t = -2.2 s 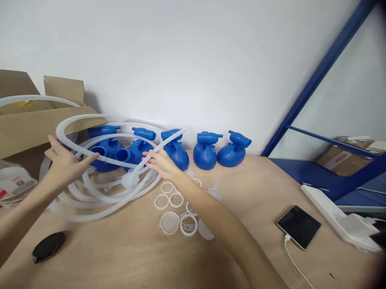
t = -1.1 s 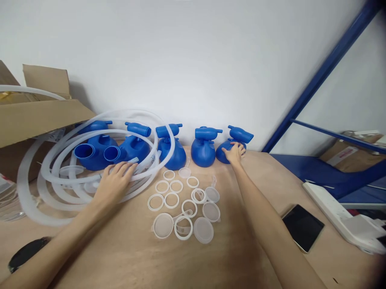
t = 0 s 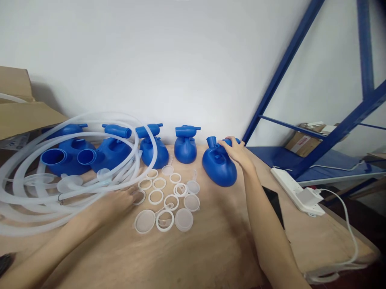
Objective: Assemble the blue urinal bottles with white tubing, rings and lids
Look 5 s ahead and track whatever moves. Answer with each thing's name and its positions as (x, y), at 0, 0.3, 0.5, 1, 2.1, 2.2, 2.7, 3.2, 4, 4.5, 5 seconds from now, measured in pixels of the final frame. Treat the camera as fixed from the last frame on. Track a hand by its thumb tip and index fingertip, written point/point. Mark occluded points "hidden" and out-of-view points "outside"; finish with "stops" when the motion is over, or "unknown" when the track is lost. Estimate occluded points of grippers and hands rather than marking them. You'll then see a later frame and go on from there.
blue urinal bottle: (219, 166) (220, 168) (222, 173) (218, 178) (215, 176) (214, 176) (208, 174) stops
blue funnel attachment with handle: (231, 143) (233, 151) (234, 153) (230, 155) (225, 149) (222, 148) (214, 142) (208, 153) (200, 139) (199, 140) (197, 149)
white plastic ring: (138, 197) (141, 199) (158, 189) (193, 154) (194, 160) (193, 160) (186, 153) stops
white plastic ring: (159, 184) (159, 184) (159, 184) (159, 184) (159, 184) (159, 184) (165, 184) (176, 134) hidden hidden hidden
right hand: (219, 141)/(224, 140) (234, 144)/(230, 143) (226, 148)/(228, 147) (224, 152)/(221, 141) (223, 141)/(217, 139) (223, 142)/(220, 138) (214, 144)/(213, 131) (209, 159)/(203, 144) (196, 143)/(198, 130) (196, 145)/(198, 130) (197, 156)/(192, 139)

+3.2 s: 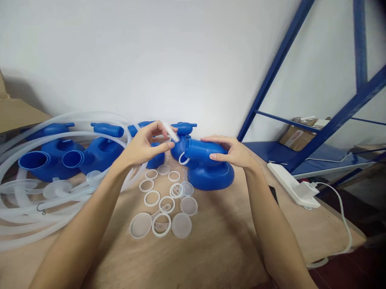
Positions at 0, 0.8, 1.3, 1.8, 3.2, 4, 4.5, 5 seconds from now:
blue funnel attachment with handle: (205, 151) (195, 137) (195, 138) (193, 147) (188, 158) (180, 142) (202, 128) (197, 140)
white plastic ring: (171, 132) hidden hidden hidden (158, 153) (143, 135) (180, 119) (184, 133)
left hand: (175, 145)/(170, 138) (159, 260)/(180, 233) unknown
right hand: (207, 157)/(200, 142) (192, 141)/(194, 127) (192, 143)/(194, 127) (194, 155)/(188, 137) (188, 152)/(182, 143) (186, 156)/(183, 122) (209, 130)/(208, 123) (203, 137)/(203, 137)

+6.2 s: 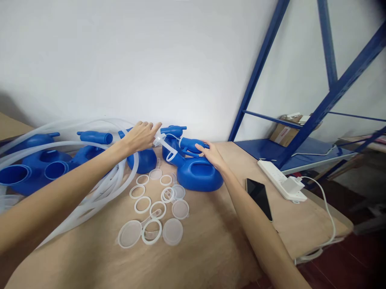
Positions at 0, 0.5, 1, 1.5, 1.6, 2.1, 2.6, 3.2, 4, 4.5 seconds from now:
white corrugated tubing with cap: (90, 161) (90, 162) (88, 160) (99, 158) (102, 157) (98, 159) (97, 158) (96, 159) (97, 159) (91, 160)
left hand: (153, 135)/(159, 126) (156, 152)/(162, 137) (182, 163)/(176, 149) (182, 155)/(181, 146) (182, 155)/(182, 146) (182, 156)/(183, 146) (182, 158)/(184, 153) (187, 159)/(186, 158) (176, 155)/(180, 143) (173, 160)/(176, 148)

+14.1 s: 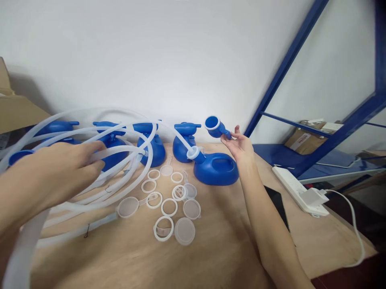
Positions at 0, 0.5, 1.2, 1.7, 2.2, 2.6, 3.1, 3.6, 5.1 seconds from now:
blue funnel attachment with handle: (217, 128) (203, 157) (193, 160) (191, 159) (192, 161) (192, 161) (194, 162) (198, 143) (206, 146)
white corrugated tubing with cap: (81, 181) (79, 169) (82, 179) (82, 179) (83, 179) (84, 178) (91, 178) stops
white plastic ring: (212, 122) hidden hidden hidden hidden hidden hidden (228, 140) (242, 141)
left hand: (99, 156)/(102, 154) (115, 143)/(113, 133) (155, 160)/(161, 149) (161, 161)/(166, 153) (161, 169)/(165, 164) (159, 168)/(159, 164) (176, 172)/(170, 158) (165, 155)/(157, 161) (172, 157)/(166, 168)
right hand: (231, 134)/(236, 127) (197, 123)/(197, 127) (167, 162)/(166, 149) (201, 153)/(189, 146) (188, 156)/(183, 146) (179, 147)/(184, 146) (177, 149)/(187, 148) (217, 161)/(202, 117) (203, 161)/(216, 132)

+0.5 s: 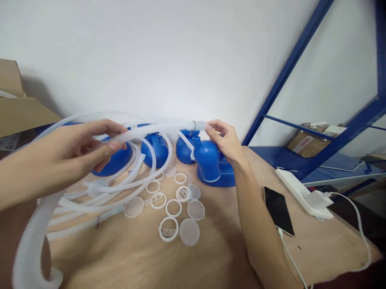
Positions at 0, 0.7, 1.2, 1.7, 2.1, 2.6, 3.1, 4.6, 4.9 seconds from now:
blue funnel attachment with handle: (207, 159) (198, 162) (199, 160) (199, 162) (198, 163) (201, 164) (207, 145) (213, 148) (218, 147)
white corrugated tubing with cap: (90, 169) (92, 179) (93, 179) (94, 179) (94, 178) (101, 177) (101, 176) (102, 177) (106, 176)
white plastic ring: hidden hidden hidden hidden hidden hidden (237, 142) (249, 143) (252, 140)
left hand: (125, 144)/(121, 135) (161, 161)/(166, 150) (168, 162)/(171, 155) (167, 170)/(171, 165) (165, 169)/(164, 165) (182, 173)/(175, 160) (172, 156)/(163, 162) (179, 158)/(173, 169) (184, 164)/(175, 175)
right hand: (202, 126)/(202, 129) (173, 163)/(171, 151) (210, 154)/(196, 148) (197, 157)/(189, 147) (187, 148)/(190, 147) (185, 150)/(193, 150) (227, 163)/(210, 120) (211, 163)/(223, 135) (221, 150)/(228, 137)

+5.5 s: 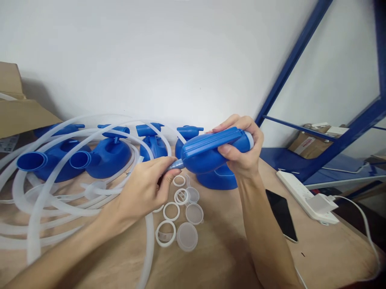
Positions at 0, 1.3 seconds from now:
blue funnel attachment with handle: (215, 150) (234, 142)
white plastic ring: (250, 140) (274, 135)
left hand: (176, 167)/(180, 169) (185, 165)/(181, 172)
right hand: (213, 145)/(220, 135) (237, 144)/(245, 128)

